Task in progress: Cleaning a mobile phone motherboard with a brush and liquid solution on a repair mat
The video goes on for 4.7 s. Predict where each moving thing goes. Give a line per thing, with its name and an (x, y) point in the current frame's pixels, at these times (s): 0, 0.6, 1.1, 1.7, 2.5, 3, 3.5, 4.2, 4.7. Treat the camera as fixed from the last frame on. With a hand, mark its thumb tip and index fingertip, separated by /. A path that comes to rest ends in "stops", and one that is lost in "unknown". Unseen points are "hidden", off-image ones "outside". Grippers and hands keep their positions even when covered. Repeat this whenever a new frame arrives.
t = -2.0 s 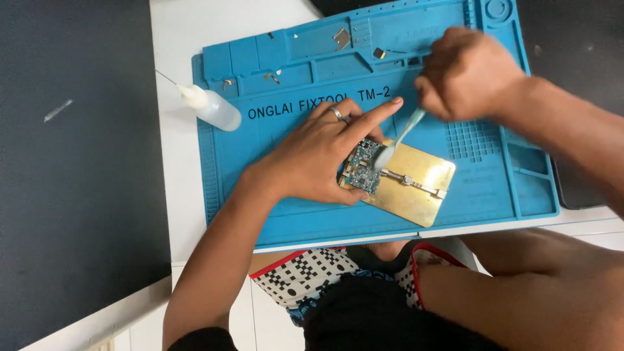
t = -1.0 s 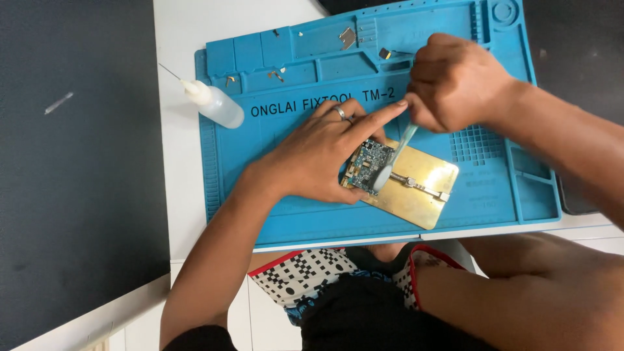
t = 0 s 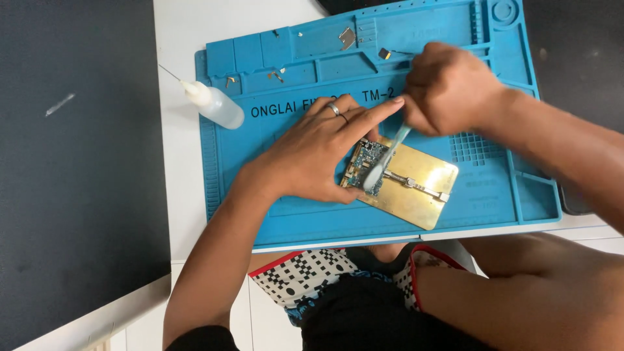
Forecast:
light green and white toothbrush: (396, 142) (413, 105) (391, 136) (411, 101) (396, 130) (407, 128) (403, 137) (402, 140) (409, 131)
right hand: (398, 101)/(426, 102) (422, 61)/(450, 66) (393, 92)/(421, 96) (424, 54)/(451, 62) (399, 86)/(428, 88) (409, 87)/(439, 90) (407, 91)/(436, 93) (402, 96)/(431, 100) (408, 89)/(437, 92)

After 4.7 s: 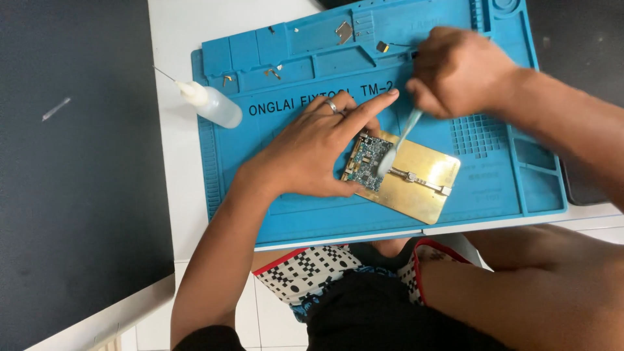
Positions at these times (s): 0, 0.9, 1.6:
light green and white toothbrush: (408, 127) (392, 136) (384, 148)
left hand: (357, 194)/(393, 95) (142, 83)/outside (238, 131)/(229, 95)
right hand: (406, 85)/(436, 87) (391, 94)/(420, 93) (380, 104)/(413, 106)

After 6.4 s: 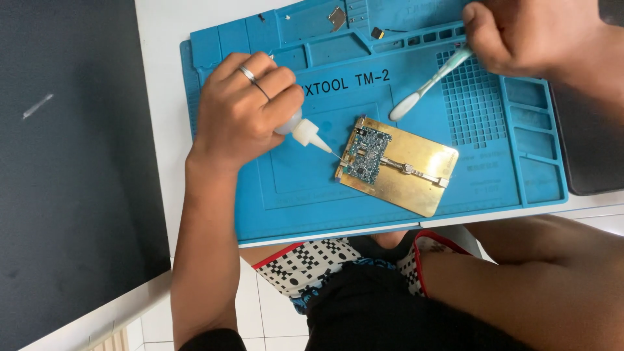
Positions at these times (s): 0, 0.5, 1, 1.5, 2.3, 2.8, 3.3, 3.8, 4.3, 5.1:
light green and white toothbrush: hidden (393, 130) (399, 95) (381, 144) (414, 92) (404, 111) (403, 119) (405, 96) (384, 141) (384, 111)
needle-tip plastic squeeze bottle: (286, 120) (261, 94) (258, 91) (265, 100) (286, 108) (291, 110) (296, 110) (301, 110) (269, 98) (264, 96)
left hand: (281, 73)/(287, 98) (257, 72)/(258, 80) (244, 76)/(255, 78) (255, 77)/(262, 83) (267, 76)/(281, 94) (268, 74)/(284, 98) (279, 75)/(290, 99) (283, 75)/(293, 101) (243, 77)/(260, 85) (247, 79)/(259, 86)

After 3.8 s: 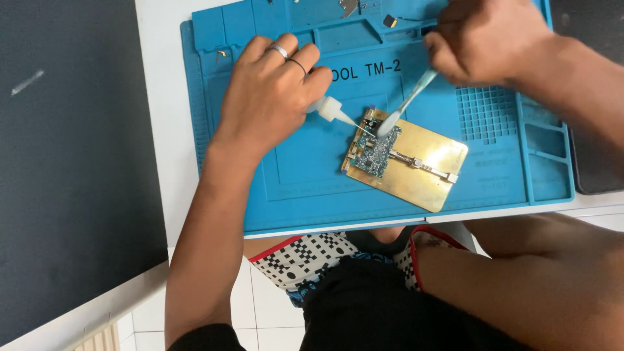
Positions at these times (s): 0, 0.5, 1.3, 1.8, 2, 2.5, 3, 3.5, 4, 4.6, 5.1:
light green and white toothbrush: (416, 90) (393, 135) (395, 104) (398, 106) (400, 89) (397, 119) (420, 91) (401, 119) (399, 92) (381, 124) (404, 80)
needle-tip plastic squeeze bottle: (312, 99) (280, 85) (273, 84) (271, 83) (269, 81) (269, 81) (274, 86) (270, 83) (161, 20) (175, 36) (184, 46)
left hand: (296, 61)/(304, 90) (254, 62)/(272, 70) (258, 64)/(271, 71) (264, 65)/(274, 68) (261, 61)/(270, 69) (270, 74)/(276, 69) (266, 77)/(275, 75) (269, 86)/(275, 74) (208, 13)/outside (200, 10)/(184, 15) (194, 3)/(183, 10)
right hand: (424, 49)/(448, 48) (400, 78)/(425, 74) (404, 62)/(432, 66) (407, 59)/(437, 60) (407, 49)/(437, 56) (408, 62)/(436, 62) (425, 49)/(450, 51) (410, 65)/(438, 65) (409, 51)/(437, 55) (383, 77)/(418, 76) (409, 38)/(442, 40)

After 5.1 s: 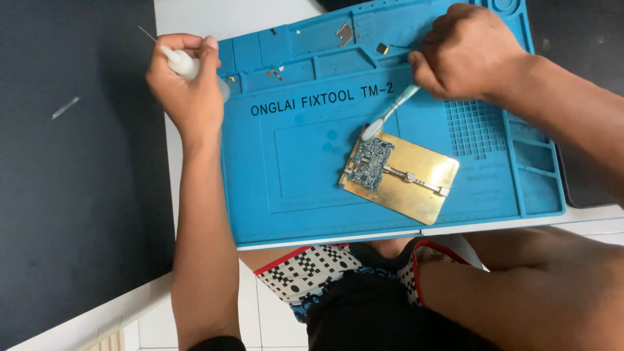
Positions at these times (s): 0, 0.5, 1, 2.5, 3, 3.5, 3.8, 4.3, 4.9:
light green and white toothbrush: (400, 101) (382, 142) (397, 115) (410, 119) (399, 147) (406, 114) (417, 108) (412, 107) (402, 145)
needle-tip plastic squeeze bottle: (198, 75) (196, 79) (198, 82) (214, 100) stops
left hand: (208, 39)/(199, 45) (203, 35)/(176, 37) (199, 32)/(197, 50) (178, 54)/(206, 47) (184, 146)/(84, 58) (259, 66)/(345, 89) (305, 70)/(331, 97) (281, 80)/(355, 70) (367, 196)/(390, 99)
right hand: (402, 64)/(433, 66) (391, 92)/(425, 100) (404, 80)/(435, 85) (417, 78)/(444, 83) (401, 104)/(430, 105) (412, 75)/(444, 81) (424, 70)/(453, 74) (429, 55)/(460, 62) (410, 96)/(440, 100)

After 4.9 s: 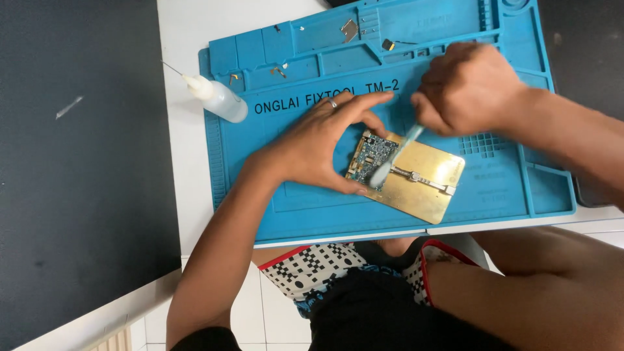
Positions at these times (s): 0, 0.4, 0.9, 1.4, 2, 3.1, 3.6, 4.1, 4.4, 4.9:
light green and white toothbrush: (405, 143) (400, 102) (417, 89) (417, 68) (426, 46) (419, 132) (400, 136) (396, 126) (401, 125) (402, 143)
left hand: (368, 195)/(392, 97) (365, 199)/(390, 96) (341, 133)/(364, 63) (290, 91)/(362, 69) (312, 95)/(358, 73) (348, 106)/(345, 105) (361, 196)/(384, 121) (360, 199)/(384, 118) (361, 199)/(386, 118) (358, 194)/(386, 121)
right hand: (413, 94)/(444, 98) (405, 70)/(436, 71) (442, 35)/(472, 51) (462, 6)/(486, 31) (472, 2)/(496, 29) (435, 78)/(460, 86) (407, 92)/(438, 97) (412, 81)/(443, 92) (415, 85)/(444, 93) (407, 99)/(438, 103)

